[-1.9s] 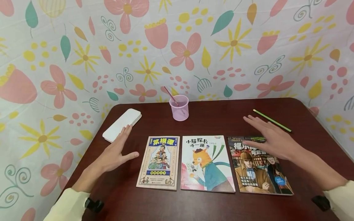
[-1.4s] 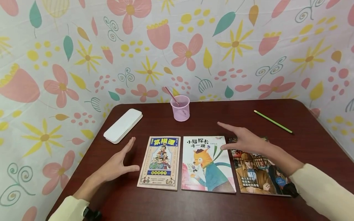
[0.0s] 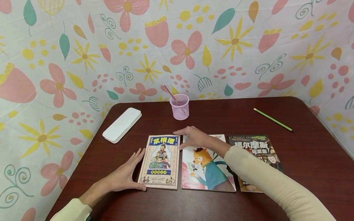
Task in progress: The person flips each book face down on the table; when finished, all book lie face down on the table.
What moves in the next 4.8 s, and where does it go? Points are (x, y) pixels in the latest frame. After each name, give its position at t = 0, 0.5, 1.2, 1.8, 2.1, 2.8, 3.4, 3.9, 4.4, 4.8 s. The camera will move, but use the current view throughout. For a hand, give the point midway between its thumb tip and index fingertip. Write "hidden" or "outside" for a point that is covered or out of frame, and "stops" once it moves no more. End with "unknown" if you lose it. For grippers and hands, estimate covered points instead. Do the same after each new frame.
beige book with blue title banner: (160, 161) (160, 160) (160, 157) (160, 153) (160, 151) (159, 140) (156, 131) (158, 135) (166, 140) (166, 147)
left hand: (152, 167) (152, 167) (150, 164) (150, 163) (150, 165) (143, 153) (136, 147) (137, 147) (143, 155) (150, 166)
right hand: (181, 141) (180, 141) (180, 140) (182, 133) (182, 131) (186, 124) (188, 118) (188, 117) (188, 122) (187, 127)

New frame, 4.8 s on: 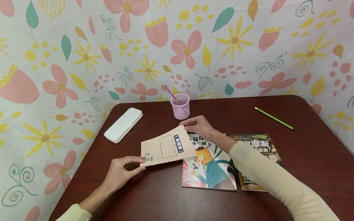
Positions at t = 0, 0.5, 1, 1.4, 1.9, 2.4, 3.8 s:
left hand: (151, 165) (154, 170) (154, 170) (151, 160) (153, 150) (152, 147) (152, 152)
right hand: (188, 126) (189, 128) (188, 129) (190, 130) (191, 142) (194, 148) (193, 145)

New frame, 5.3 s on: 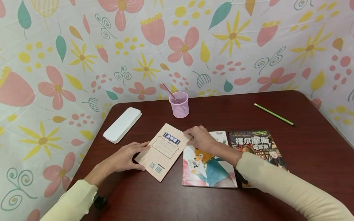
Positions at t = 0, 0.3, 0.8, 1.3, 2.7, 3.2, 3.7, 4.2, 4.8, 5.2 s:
left hand: (154, 157) (154, 159) (154, 159) (153, 161) (152, 167) (152, 167) (147, 151) (153, 135) (182, 144) (190, 157)
right hand: (190, 139) (189, 138) (188, 135) (186, 134) (183, 135) (183, 135) (184, 129) (202, 130) (221, 132) (227, 135)

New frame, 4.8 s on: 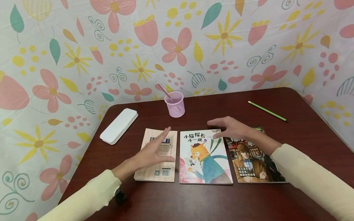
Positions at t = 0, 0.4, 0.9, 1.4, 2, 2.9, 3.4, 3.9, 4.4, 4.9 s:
white book with cartoon cat cover: (204, 156) (204, 156) (204, 156) (204, 156) (204, 154) (203, 151) (202, 149) (200, 140) (198, 131) (205, 130)
left hand: (178, 143) (186, 155) (190, 165) (190, 166) (190, 162) (188, 160) (188, 163) (185, 155) (181, 146) (183, 151)
right hand: (216, 130) (222, 133) (224, 135) (224, 135) (224, 135) (224, 134) (224, 129) (227, 121) (229, 113) (228, 110)

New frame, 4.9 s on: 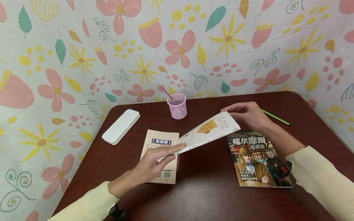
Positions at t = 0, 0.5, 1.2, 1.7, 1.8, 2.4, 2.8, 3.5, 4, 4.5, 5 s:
white book with cartoon cat cover: (207, 132) (210, 138) (210, 149) (211, 152) (211, 153) (210, 154) (210, 154) (210, 154) (212, 154) (210, 155) (207, 154)
left hand: (186, 152) (189, 159) (200, 176) (204, 179) (204, 180) (192, 151) (186, 145) (189, 148) (189, 151) (188, 158) (187, 164)
right hand: (230, 112) (227, 115) (226, 123) (226, 127) (226, 127) (229, 136) (235, 150) (237, 155) (241, 150) (239, 143) (234, 135)

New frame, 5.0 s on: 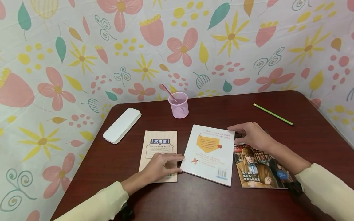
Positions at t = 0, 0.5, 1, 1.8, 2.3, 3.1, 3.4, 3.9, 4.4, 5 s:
left hand: (189, 164) (189, 170) (189, 173) (187, 174) (186, 174) (186, 151) (197, 142) (226, 141) (246, 162) (249, 167)
right hand: (236, 135) (230, 133) (227, 133) (226, 134) (225, 134) (238, 130) (250, 131) (268, 132) (271, 134) (270, 135)

